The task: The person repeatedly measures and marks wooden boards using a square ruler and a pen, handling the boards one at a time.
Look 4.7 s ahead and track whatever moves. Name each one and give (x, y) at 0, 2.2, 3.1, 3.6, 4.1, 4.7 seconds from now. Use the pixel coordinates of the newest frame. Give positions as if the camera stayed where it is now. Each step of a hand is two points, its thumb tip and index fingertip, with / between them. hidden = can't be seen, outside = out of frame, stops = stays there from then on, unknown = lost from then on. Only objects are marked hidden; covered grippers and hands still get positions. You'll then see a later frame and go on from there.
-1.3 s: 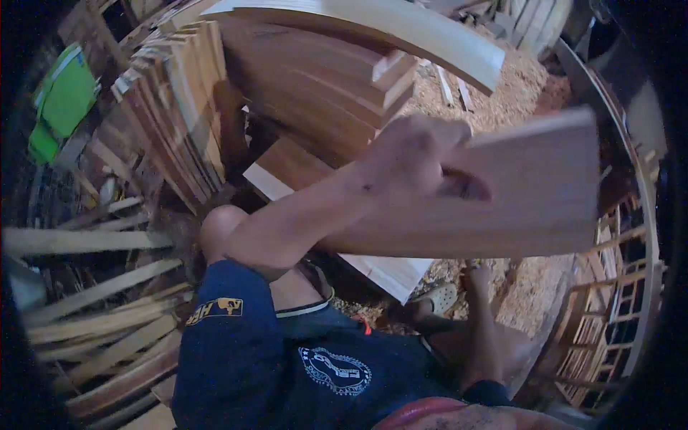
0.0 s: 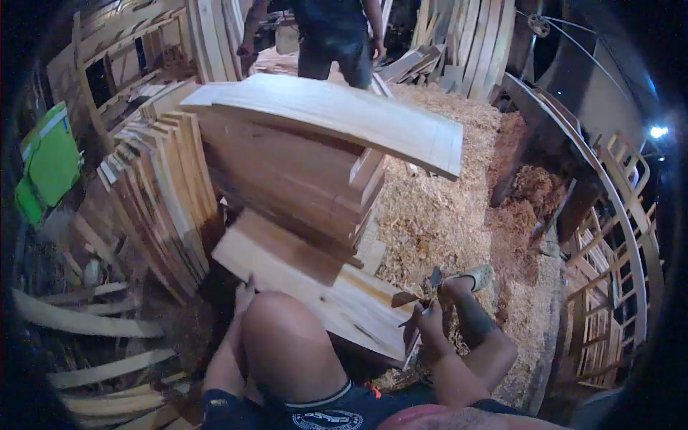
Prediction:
try square with yellow blade: (433, 284) (385, 323) stops
pen: hidden (503, 245) (438, 314) (438, 313) (443, 312) (444, 305)
curved pale wooden template board: (339, 113) (427, 191) (334, 278) (331, 274) (335, 267) (339, 260)
wooden board with orange streak: (317, 285) (313, 313) stops
left hand: (252, 275)/(251, 276) (257, 162)/(281, 164) (240, 247)/(236, 233) (243, 246)/(227, 243) (245, 245)/(231, 239) (245, 241)/(230, 220)
right hand: (417, 303)/(419, 300) (460, 243)/(465, 226) (440, 289)/(434, 285) (437, 287)/(429, 283) (439, 289)/(433, 285) (434, 286)/(429, 284)

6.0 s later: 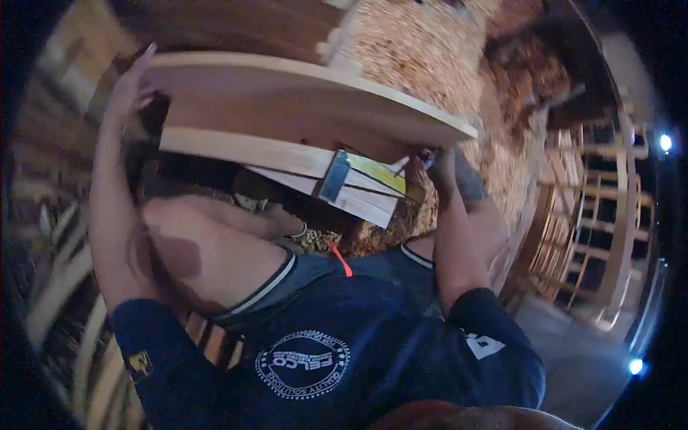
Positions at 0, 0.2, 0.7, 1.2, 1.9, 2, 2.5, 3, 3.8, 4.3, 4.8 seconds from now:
try square with yellow blade: (361, 166) (361, 166) (361, 166) (361, 166) (361, 166) (361, 166) (361, 166) (361, 166) (361, 166) (361, 166) (368, 150)
pen: (429, 160) (446, 167) (445, 170) (440, 170) (440, 169) (440, 169) (439, 170) (439, 169) (475, 184) (603, 157) (503, 167)
curved pale wooden template board: (306, 102) (296, 113) (249, 107) (253, 107) (255, 108) (256, 108) (254, 108) (251, 105) (304, 90) outside hidden
left hand: (147, 55)/(151, 56) (142, 58)/(144, 63) (130, 59)/(137, 68) (134, 59)/(140, 67) (139, 56)/(142, 63) (140, 55)/(142, 63) (137, 56)/(142, 67) (137, 56)/(142, 65) (143, 52)/(141, 47) unknown
right hand: (434, 141)/(431, 136) (446, 146)/(436, 147) (430, 161)/(429, 158) (427, 160)/(427, 160) (428, 160)/(429, 159) (428, 161)/(428, 159) (428, 160)/(428, 157) (429, 161)/(428, 161) (463, 153)/(461, 145) (588, 110)/(576, 99) unknown

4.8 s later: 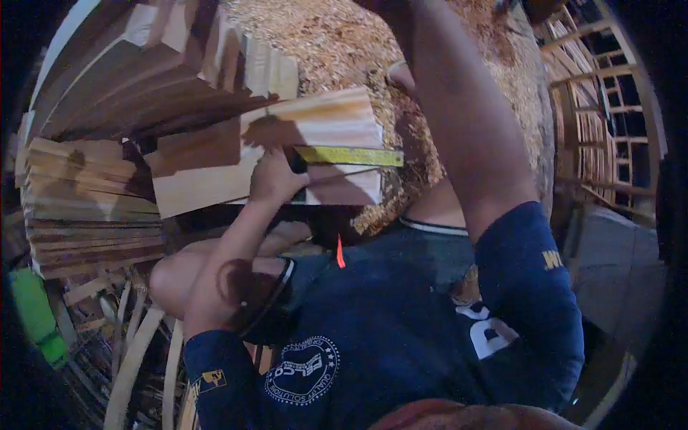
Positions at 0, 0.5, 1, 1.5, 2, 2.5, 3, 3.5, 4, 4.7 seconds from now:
try square with yellow blade: (325, 138) (322, 120) (350, 115) (356, 117) (355, 114) (358, 116) (357, 117) (357, 116) (378, 89) (422, 86)
pen: (456, 88) (406, 130) (412, 111) (410, 116) (400, 120) (387, 82) (404, 121) (403, 178) (398, 144) hidden
wooden board with orange streak: (253, 154) (253, 154) (253, 154) (253, 154) (253, 154) (253, 154) (253, 154) (253, 154) (253, 154) (246, 180)

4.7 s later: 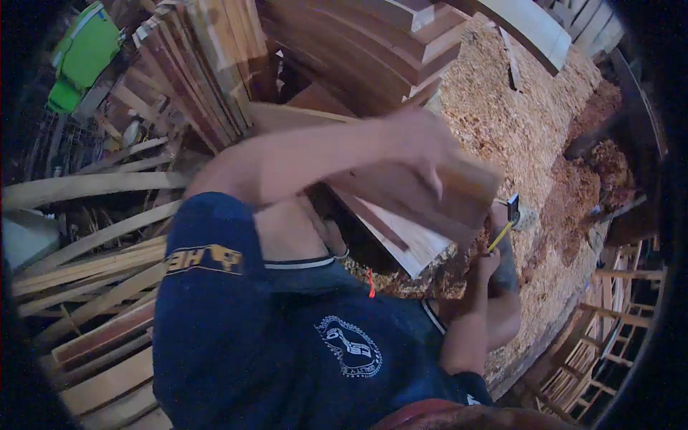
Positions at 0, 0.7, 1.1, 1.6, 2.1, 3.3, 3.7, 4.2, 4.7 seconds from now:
try square with yellow blade: (504, 229) (486, 221) (455, 210) (430, 208) (397, 213) (404, 225) (433, 225) (445, 238) (443, 237)
pen: hidden hidden (450, 255) (437, 247) (421, 244) (523, 201) (490, 250) (495, 254) (476, 255)
wooden board with orange streak: (376, 177) (177, 87) (192, 85) stops
left hand: (432, 195)/(434, 154) (140, 65)/(130, 72) (177, 89)/(167, 95) (234, 140)/(225, 145) (342, 72)/(336, 70) (373, 228)/(377, 198) (433, 198)/(443, 185) (448, 212)/(456, 202) (445, 207)/(456, 198)
right hand: (482, 241)/(484, 246) (467, 241)/(475, 239) (462, 229)/(453, 225) (438, 236)/(444, 227) (419, 231)/(433, 218) (527, 176)/(512, 173) (488, 236)/(482, 241) (493, 239)/(483, 234) (469, 240)/(467, 237)

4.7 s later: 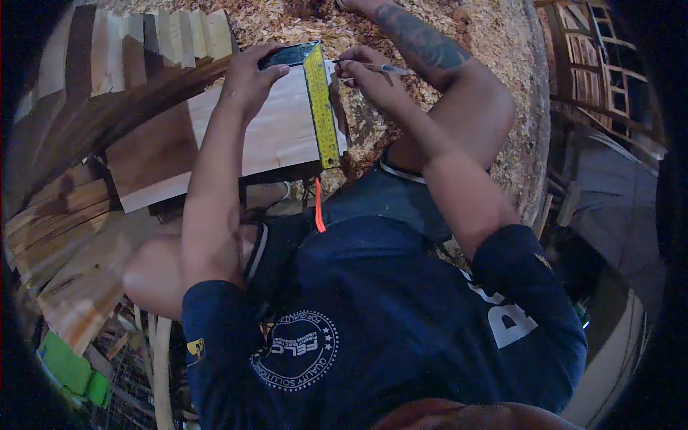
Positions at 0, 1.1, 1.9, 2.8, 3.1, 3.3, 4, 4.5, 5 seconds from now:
try square with yellow blade: (318, 92) (317, 92) (316, 92) (319, 91) (316, 92) (317, 93) (253, 129) (339, 39) (310, 80)
pen: (373, 67) (364, 63) (361, 133) (354, 56) (352, 71) (359, 156) (309, 140) (347, 64) (331, 93)
left hand: (281, 70)/(282, 48) (283, 70)/(280, 47) (283, 71)/(280, 49) (285, 71)/(285, 48) (284, 71)/(281, 51) (285, 69)/(281, 48) (219, 101)/(213, 84) (181, 140)/(174, 140) (154, 169)/(172, 139)
right hand: (346, 64)/(342, 62) (334, 81)/(337, 83) (340, 144)/(343, 140) (334, 67)/(337, 69) (334, 78)/(337, 77) (346, 160)/(346, 155) (273, 160)/(279, 122) (331, 63)/(346, 41) (329, 108)/(324, 82)

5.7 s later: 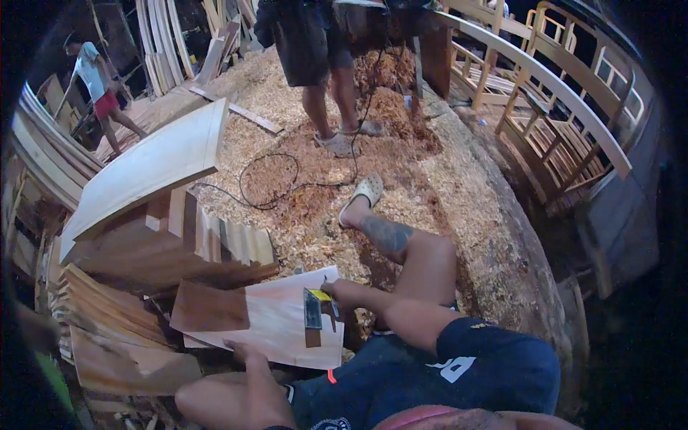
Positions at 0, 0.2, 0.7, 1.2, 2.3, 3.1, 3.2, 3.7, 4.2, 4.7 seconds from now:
try square with yellow blade: (318, 296) (319, 287) (324, 270) (339, 248) (331, 229) (279, 313) (279, 316) (267, 324) (261, 320) (261, 320)
pen: hidden hidden hidden (341, 262) (346, 252) (307, 294) (308, 293) (288, 294) (252, 173) (282, 196)
curved pale wooden template board: (145, 172) (145, 172) (145, 172) (145, 172) (145, 172) (145, 172) (145, 172) (145, 172) (145, 172) (231, 184)
pale wooden board with knot: (260, 317) (251, 317) (236, 323) (102, 289) (263, 314) (247, 321) stops
left hand: (226, 338)/(242, 338) (218, 338)/(234, 338) (207, 346)/(221, 345) (117, 330)/(130, 330) (248, 296)/(241, 298) (124, 352)/(124, 341) (124, 359)/(125, 349) (88, 379)/(95, 374) (97, 268)/(106, 272) (134, 253)/(148, 251)
right hand: (328, 311)/(326, 296) (324, 303)/(327, 287) (327, 285)/(329, 272) (331, 257)/(335, 252) (333, 246)/(341, 232) (303, 304)/(301, 297) (302, 301)/(302, 298) (292, 313)/(286, 304) (234, 156)/(230, 178) (254, 208)/(252, 182)

